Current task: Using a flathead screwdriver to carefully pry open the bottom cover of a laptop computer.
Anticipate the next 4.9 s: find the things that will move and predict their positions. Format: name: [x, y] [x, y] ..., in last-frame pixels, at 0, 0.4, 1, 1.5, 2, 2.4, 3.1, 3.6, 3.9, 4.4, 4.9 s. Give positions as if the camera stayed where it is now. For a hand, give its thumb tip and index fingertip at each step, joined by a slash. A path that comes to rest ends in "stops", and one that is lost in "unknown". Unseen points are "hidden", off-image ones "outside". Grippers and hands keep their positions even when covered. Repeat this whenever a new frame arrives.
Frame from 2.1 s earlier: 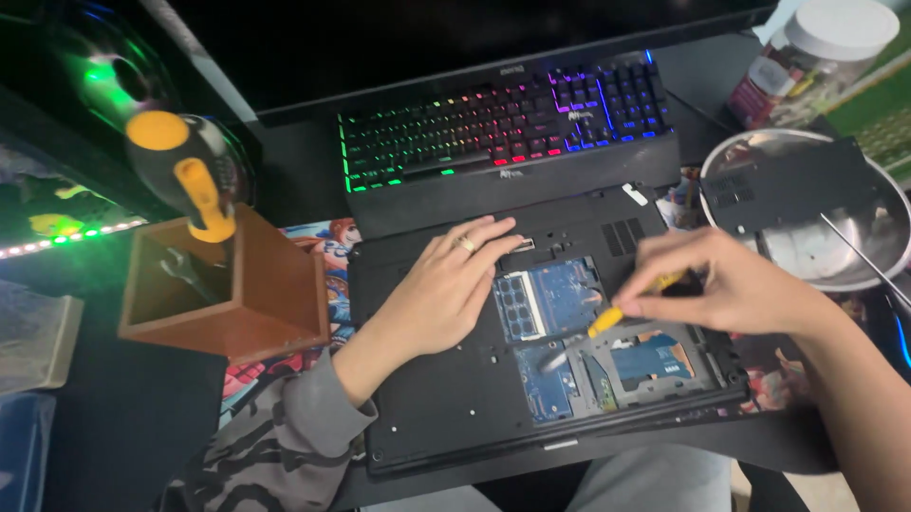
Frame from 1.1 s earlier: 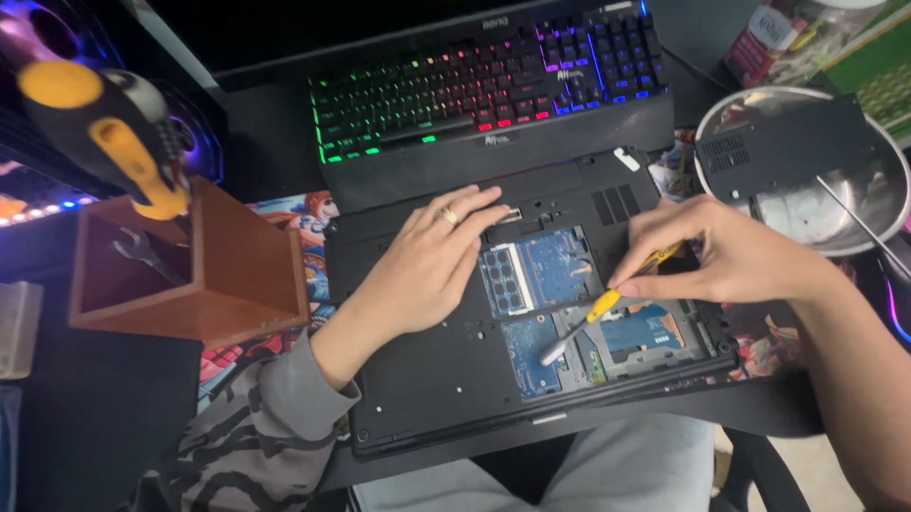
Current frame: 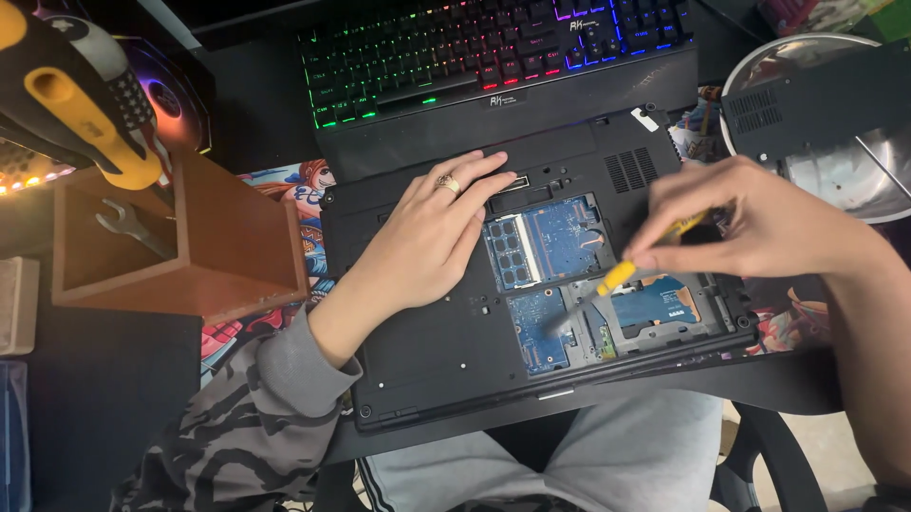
yellow and black toothbrush: [623, 270] [620, 264] [599, 256] [613, 251] [629, 257] [629, 266] [613, 291] [621, 299] [618, 301] [603, 283] [591, 266]
right hand: [640, 275]/[622, 271] [639, 269]/[623, 267] [618, 259]/[602, 246] [628, 254]/[614, 246] [646, 255]/[631, 248] [648, 269]/[634, 263] [632, 294]/[615, 288] [638, 302]/[621, 297] [637, 303]/[619, 298] [623, 284]/[602, 273] [615, 263]/[593, 248]

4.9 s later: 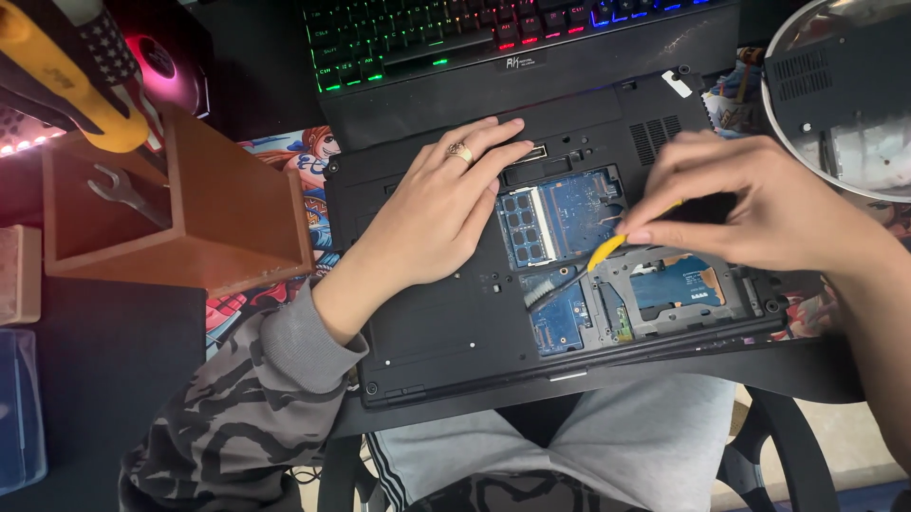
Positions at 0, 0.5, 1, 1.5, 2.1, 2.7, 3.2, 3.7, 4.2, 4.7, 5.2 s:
yellow and black toothbrush: [613, 243] [624, 242] [622, 280] [634, 262] [659, 249] [676, 262] [671, 250] [672, 259] [669, 235] [674, 264] [639, 248]
right hand: [639, 240]/[616, 224] [647, 243]/[620, 230] [647, 281]/[618, 274] [666, 262]/[637, 248] [688, 258]/[660, 250] [701, 261]/[673, 252] [698, 250]/[668, 241] [697, 257]/[667, 250] [701, 248]/[673, 234] [698, 264]/[669, 255] [667, 256]/[635, 243]

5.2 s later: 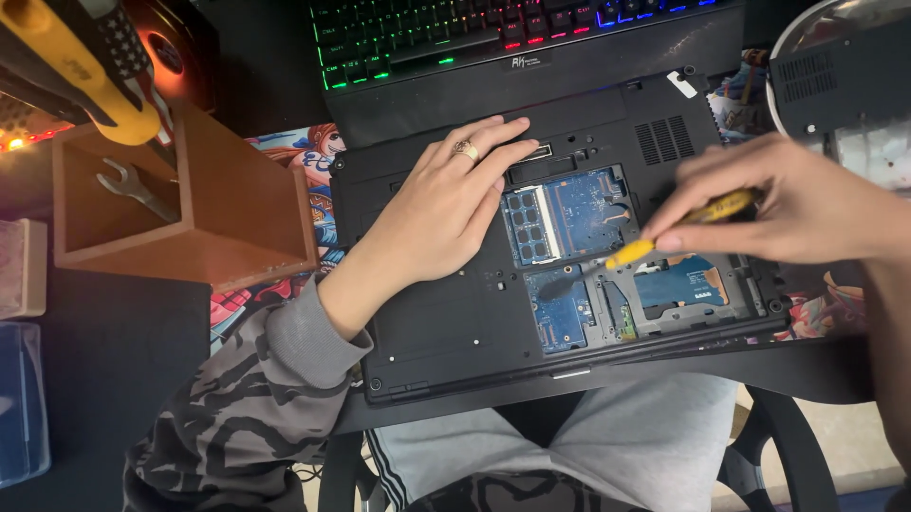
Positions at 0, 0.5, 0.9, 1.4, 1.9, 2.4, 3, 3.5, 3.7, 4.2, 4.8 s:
yellow and black toothbrush: [643, 247] [633, 241] [631, 253] [630, 240] [634, 255] [644, 290] [665, 288] [658, 275] [669, 261] [680, 246] [675, 228]
right hand: [672, 255]/[639, 242] [663, 258]/[632, 241] [658, 262]/[627, 246] [661, 258]/[626, 240] [665, 270]/[630, 256] [672, 288]/[640, 287] [686, 290]/[658, 286] [685, 276]/[655, 270] [693, 264]/[666, 255] [708, 250]/[682, 238] [712, 244]/[681, 225]

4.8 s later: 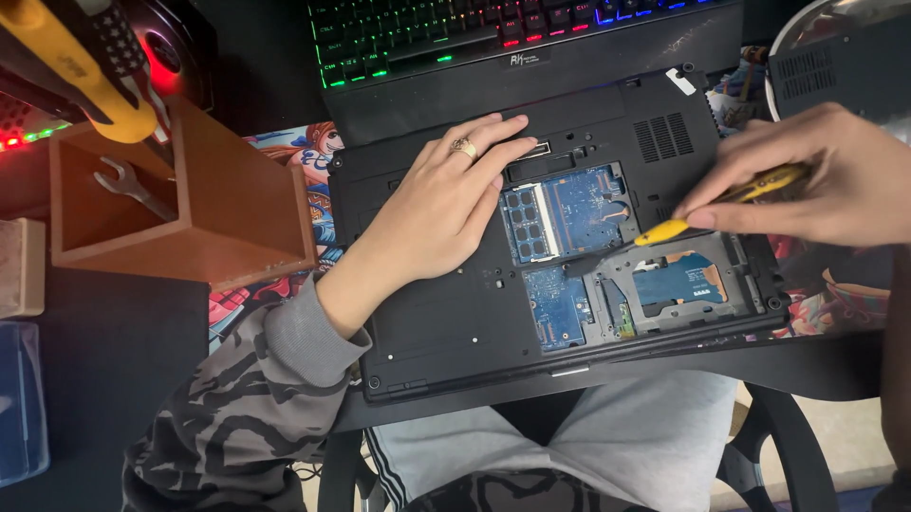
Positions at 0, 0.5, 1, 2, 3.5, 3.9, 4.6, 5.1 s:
yellow and black toothbrush: [675, 226] [647, 235] [672, 232] [628, 240] [663, 270] [667, 242] [682, 256] [689, 259]
right hand: [711, 241]/[680, 223] [678, 246]/[648, 227] [697, 249]/[669, 228] [658, 254]/[627, 237] [694, 274]/[667, 262] [708, 258]/[680, 247] [715, 257]/[689, 246] [721, 261]/[694, 249]

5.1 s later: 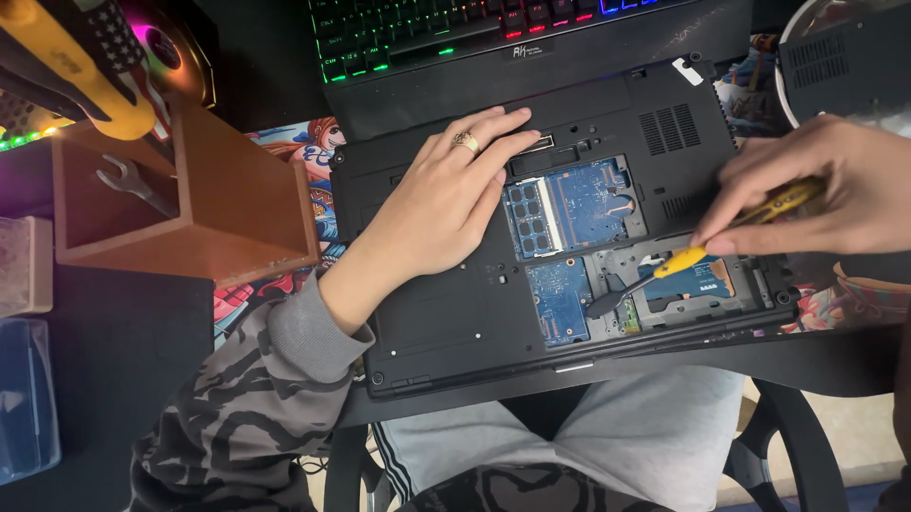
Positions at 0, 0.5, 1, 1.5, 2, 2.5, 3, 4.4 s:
yellow and black toothbrush: [695, 253] [700, 254] [684, 262] [683, 275] [660, 280] [681, 274] [694, 258] [706, 244]
right hand: [728, 256]/[700, 243] [725, 255]/[695, 242] [710, 265]/[678, 259] [707, 277]/[677, 274] [687, 282]/[654, 276] [709, 277]/[680, 272] [721, 258]/[695, 253] [735, 238]/[704, 229]

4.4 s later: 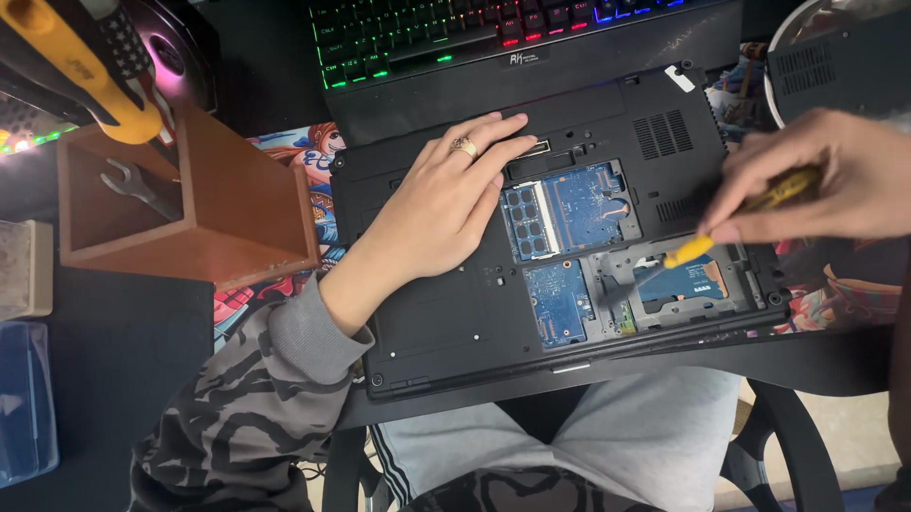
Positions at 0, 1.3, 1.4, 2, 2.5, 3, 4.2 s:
yellow and black toothbrush: [699, 246] [655, 239] [635, 245] [650, 238] [674, 250] [678, 250] [634, 261]
right hand: [727, 240]/[696, 231] [681, 261]/[658, 242] [667, 265]/[643, 246] [675, 254]/[651, 239] [709, 255]/[681, 245] [714, 267]/[690, 262] [666, 270]/[652, 269]

